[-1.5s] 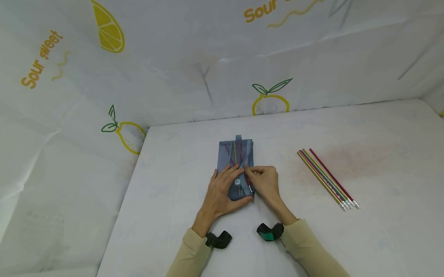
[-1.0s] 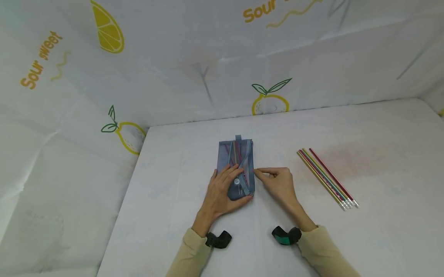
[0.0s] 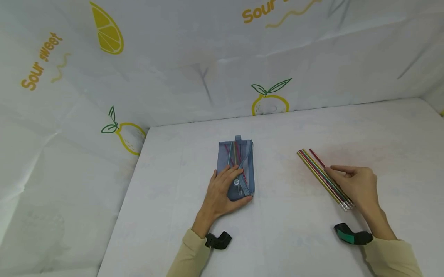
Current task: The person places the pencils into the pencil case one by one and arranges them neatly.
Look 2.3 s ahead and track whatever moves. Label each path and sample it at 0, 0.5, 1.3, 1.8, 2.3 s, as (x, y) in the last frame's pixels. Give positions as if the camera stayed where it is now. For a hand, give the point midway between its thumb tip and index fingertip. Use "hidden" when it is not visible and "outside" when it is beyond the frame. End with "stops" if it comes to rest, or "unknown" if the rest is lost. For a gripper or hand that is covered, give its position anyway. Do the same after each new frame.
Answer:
red pencil: (333, 177) (333, 178) (334, 175) (320, 171) (306, 170)
right hand: (336, 170) (338, 176) (339, 172) (326, 167) (312, 168)

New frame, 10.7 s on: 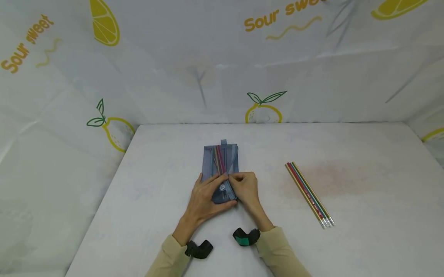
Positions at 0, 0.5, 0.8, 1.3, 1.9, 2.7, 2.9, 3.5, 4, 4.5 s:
yellow pencil: (314, 193) (314, 193) (314, 193) (314, 193) (316, 193) (316, 190) (315, 189) (302, 186) (277, 182) (258, 182)
right hand: (234, 178) (245, 177) (281, 172) (311, 182) (319, 188) (323, 192) (322, 190) (307, 186) (283, 183) (263, 182)

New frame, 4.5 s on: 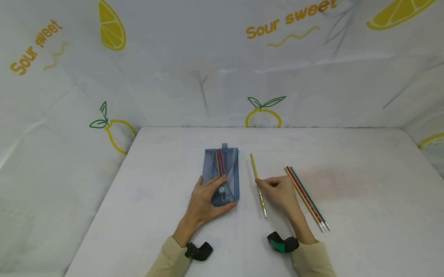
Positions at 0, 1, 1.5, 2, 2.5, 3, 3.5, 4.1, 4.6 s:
yellow pencil: (258, 185) (241, 179) (240, 178) (237, 177) (236, 176) (236, 175) (239, 179) (238, 178) (231, 176)
right hand: (263, 184) (245, 176) (244, 176) (242, 176) (241, 174) (241, 174) (242, 179) (244, 185) (239, 182)

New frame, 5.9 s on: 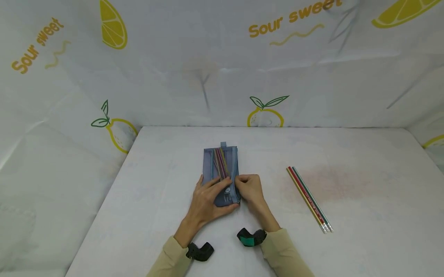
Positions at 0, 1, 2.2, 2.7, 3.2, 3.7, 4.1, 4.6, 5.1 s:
yellow pencil: (305, 200) (305, 200) (305, 201) (286, 195) (274, 190) (256, 187) (246, 186) (241, 180) (241, 177)
right hand: (239, 182) (273, 179) (305, 193) (289, 186) (277, 182) (260, 178) (250, 178) (245, 173) (246, 168)

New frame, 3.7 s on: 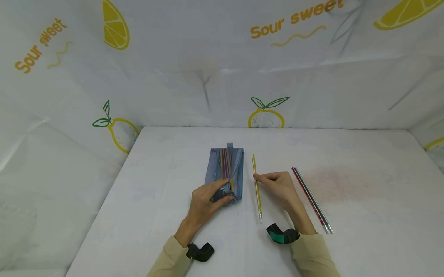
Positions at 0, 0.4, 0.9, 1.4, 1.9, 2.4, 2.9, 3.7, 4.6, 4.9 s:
yellow pencil: (257, 188) (247, 187) (242, 181) (242, 178) (241, 177) (241, 178) (239, 179) (242, 179) (243, 181) (239, 178)
right hand: (260, 179) (251, 179) (245, 173) (247, 169) (246, 168) (246, 169) (245, 171) (246, 171) (250, 183) (245, 181)

